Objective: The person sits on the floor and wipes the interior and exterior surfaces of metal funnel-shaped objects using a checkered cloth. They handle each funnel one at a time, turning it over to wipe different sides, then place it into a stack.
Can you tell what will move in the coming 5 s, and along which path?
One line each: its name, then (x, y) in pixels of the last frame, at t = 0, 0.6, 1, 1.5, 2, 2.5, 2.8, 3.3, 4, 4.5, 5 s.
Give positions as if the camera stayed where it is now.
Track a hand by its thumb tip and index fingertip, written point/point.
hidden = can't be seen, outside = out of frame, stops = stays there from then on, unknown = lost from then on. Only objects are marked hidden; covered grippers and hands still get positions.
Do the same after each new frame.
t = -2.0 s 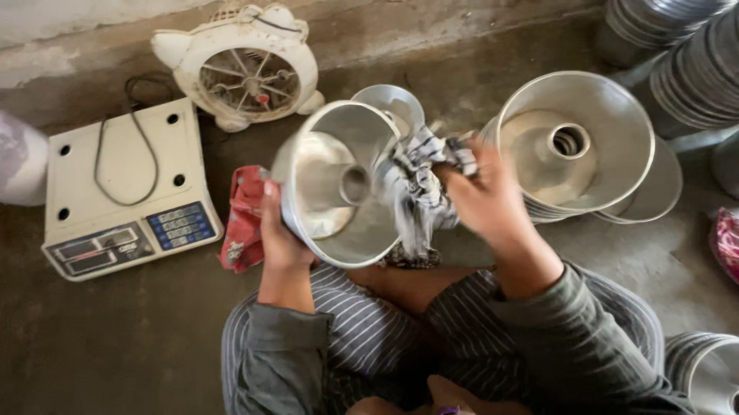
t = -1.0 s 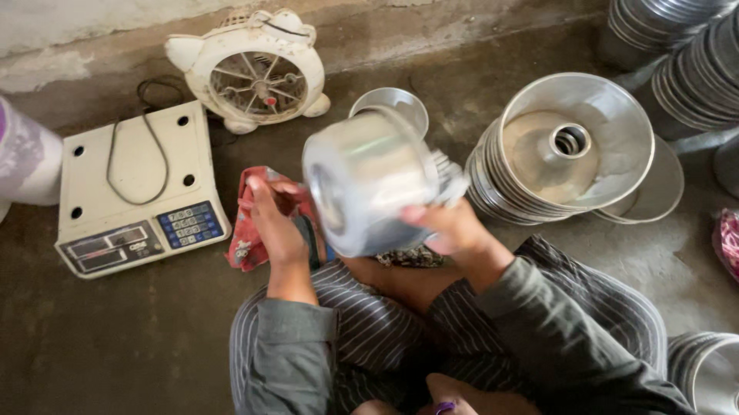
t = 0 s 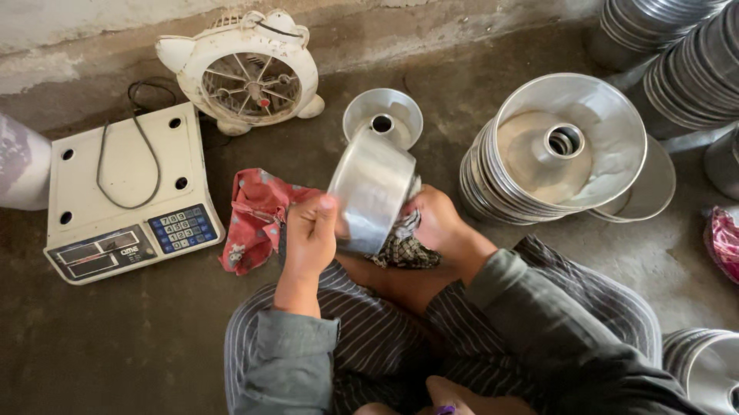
checkered cloth: (408, 207) (415, 132) (370, 200) (421, 148) outside (721, 362) outside (609, 185) (606, 210) (602, 213) (642, 207)
aluminium tube pan: (372, 194) (389, 209) (324, 164) (365, 215) outside outside (719, 398) stops
aluminium tube pan: (568, 142) (568, 142) (568, 142) (568, 142) (568, 142) (568, 142) (568, 142) (568, 142) (561, 151) (588, 132) (614, 122)
left hand: (322, 196)/(328, 224) (350, 211)/(347, 234) (290, 195)/(319, 178) (284, 200)/(322, 195) (351, 194)/(374, 196) (363, 201)/(378, 200) (356, 195)/(373, 192) (495, 145)/(477, 120) (478, 151)/(470, 137) (513, 161)/(500, 111) (471, 141)/(479, 106)
right hand: (403, 201)/(388, 189) (413, 153)/(402, 148) (351, 236)/(347, 219) (423, 157)/(395, 164) outside (700, 368)/(728, 369) (719, 357)/outside (633, 163)/(677, 144) (605, 178)/(615, 178) (618, 174)/(614, 166) (634, 188)/(660, 169)

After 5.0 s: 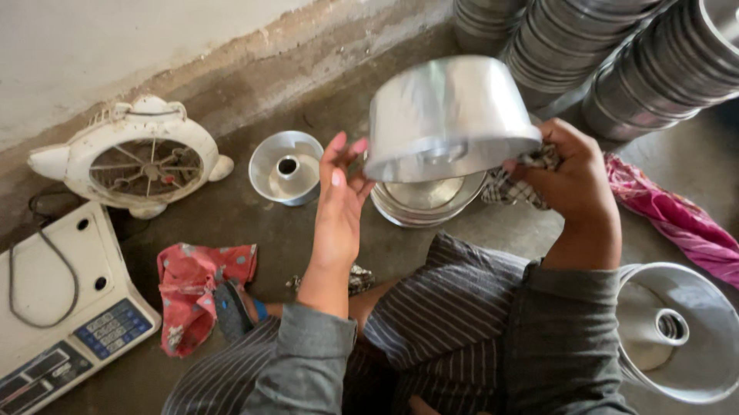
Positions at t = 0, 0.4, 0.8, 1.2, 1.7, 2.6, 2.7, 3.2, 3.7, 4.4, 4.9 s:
checkered cloth: (517, 182) (517, 186) (505, 185) (349, 258) (324, 196) hidden hidden hidden hidden (302, 222) (311, 308)
aluminium tube pan: (450, 121) (441, 152) (437, 144) (246, 212) (268, 236) (296, 257) (321, 258) (325, 263) (306, 262) (254, 258) (284, 243)
left hand: (332, 172)/(343, 135) (346, 179)/(358, 157) (346, 179)/(356, 162) (167, 260)/(205, 220) (209, 238)/(235, 220) (300, 295)/(297, 275) (328, 312)/(313, 274) (334, 326)/(323, 279) (294, 290)/(291, 269) (230, 272)/(243, 257) (246, 251)/(271, 248)
right hand: (506, 167)/(519, 145) (504, 180)/(508, 156) (493, 166)/(497, 137) (340, 230)/(340, 211) (333, 213)/(333, 174) (293, 262)/(284, 251) (320, 235)/(310, 230) (316, 235)/(305, 226) (321, 220)/(311, 217) (305, 285)/(279, 267) (298, 318)/(278, 279)

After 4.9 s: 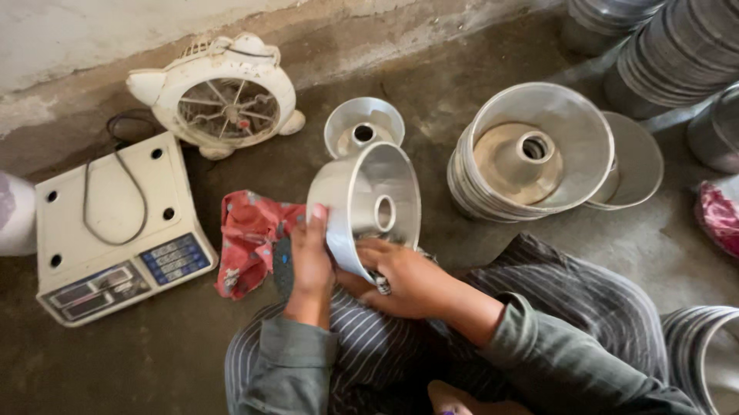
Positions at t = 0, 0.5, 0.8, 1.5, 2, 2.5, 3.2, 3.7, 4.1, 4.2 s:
checkered cloth: (379, 280) (448, 229) (401, 178) (344, 231) (405, 192) (376, 178) (403, 215) (486, 187) outside outside
aluminium tube pan: (366, 211) (358, 209) (313, 199) (350, 190) (323, 192) (369, 228) (321, 222) (379, 238) outside outside
left hand: (320, 211)/(340, 212) (292, 196)/(313, 183) (241, 204)/(266, 201) (296, 209)/(320, 210) (254, 220)/(285, 194) (359, 227)/(373, 232) (258, 225)/(289, 197) (309, 215)/(338, 200) (349, 224)/(366, 212) (344, 223)/(361, 210)
right hand: (365, 288)/(349, 245) (426, 181)/(410, 182) (399, 214)/(403, 185) (361, 287)/(339, 270) (413, 189)/(390, 184) (392, 193)/(390, 167) (432, 192)/(405, 190) (485, 225)/(451, 191) outside outside

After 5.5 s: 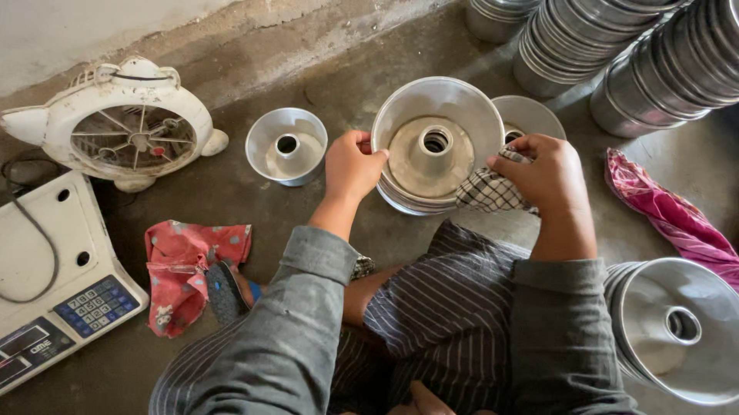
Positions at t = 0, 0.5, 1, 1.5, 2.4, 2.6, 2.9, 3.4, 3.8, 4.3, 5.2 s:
checkered cloth: (493, 187) (475, 177) (491, 182) (489, 186) (312, 148) (301, 212) (315, 211) (337, 210) (354, 210) (305, 194) (315, 169)
aluminium tube pan: (436, 141) (423, 114) (439, 108) (429, 129) (293, 210) (304, 228) (323, 230) (312, 247) (297, 243) (287, 220) (275, 229)
left hand: (385, 149)/(372, 137) (368, 127)/(354, 114) (335, 115)/(342, 110) (334, 126)/(338, 122) (211, 203)/(256, 185) (237, 218)/(272, 209) (309, 245)/(296, 227) (304, 275)/(297, 235) (276, 238)/(290, 222) (240, 221)/(268, 211) (206, 238)/(239, 215)
right hand: (492, 162)/(513, 148) (478, 141)/(484, 130) (494, 165)/(505, 145) (486, 171)/(495, 150) (321, 195)/(318, 167) (276, 292)/(269, 261) (312, 199)/(305, 187) (294, 268)/(293, 240) (295, 278)/(289, 249) (292, 265)/(275, 241) (303, 215)/(288, 195)

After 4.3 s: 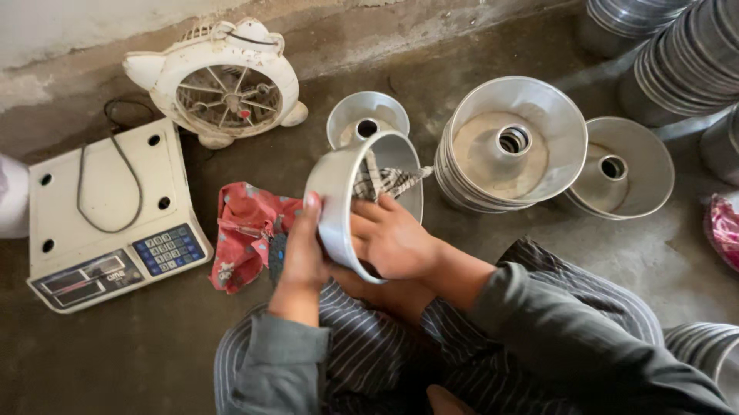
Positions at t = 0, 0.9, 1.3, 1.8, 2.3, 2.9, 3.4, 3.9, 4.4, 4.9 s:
checkered cloth: (387, 182) (403, 160) (408, 221) (416, 212) (418, 165) (401, 215) (341, 218) (416, 204) (374, 155) (570, 166)
aluminium tube pan: (364, 205) (353, 212) (363, 203) (347, 201) (285, 172) (355, 208) (338, 176) (336, 167) (369, 238) (413, 169)
left hand: (319, 197)/(342, 192) (288, 207)/(317, 191) (346, 220)/(348, 209) (247, 192)/(273, 193) (213, 197)/(248, 172) (306, 221)/(326, 226) (300, 205)/(315, 195) (298, 206)/(331, 187) (317, 225)/(330, 219) (323, 197)/(344, 185)
right hand: (360, 250)/(350, 223) (380, 203)/(371, 180) (395, 210)/(399, 172) (379, 254)/(364, 229) (447, 171)/(434, 150) (390, 222)/(373, 205) (357, 241)/(354, 220) (406, 203)/(391, 195) (403, 162)/(388, 167) (481, 232)/(504, 184)

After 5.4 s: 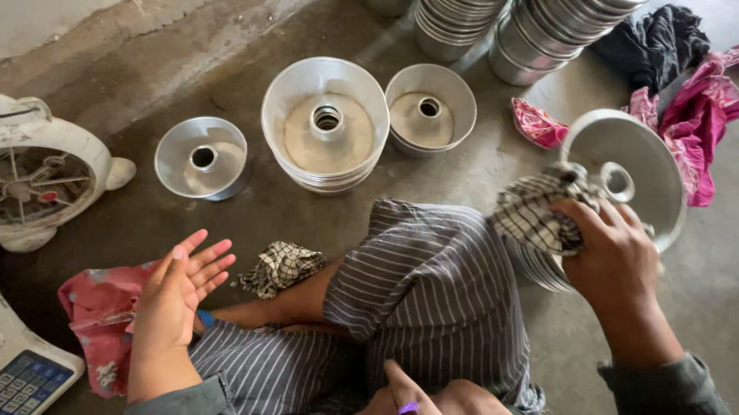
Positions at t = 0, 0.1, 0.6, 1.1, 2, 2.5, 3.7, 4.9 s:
checkered cloth: (545, 210) (554, 226) (569, 169) (426, 116) (394, 154) (425, 140) (393, 155) (343, 177)
aluminium tube pan: (621, 182) (629, 209) (591, 242) stops
aluminium tube pan: (326, 119) (326, 119) (326, 119) (326, 119) (326, 121) (324, 120) (333, 119) (299, 101)
left hand: (178, 251)/(204, 235) (176, 249)/(201, 235) (185, 242)/(205, 230) (225, 224)/(229, 215) (285, 154)/(269, 148) (291, 163)/(258, 131) (281, 128)/(270, 119) (274, 139)/(252, 135)
right hand: (563, 237)/(555, 204) (573, 255)/(566, 219) (567, 192)/(585, 161) (452, 78)/(460, 66) (382, 123)/(385, 103) (346, 168)/(346, 138) (373, 112)/(391, 97) (335, 124)/(348, 120)

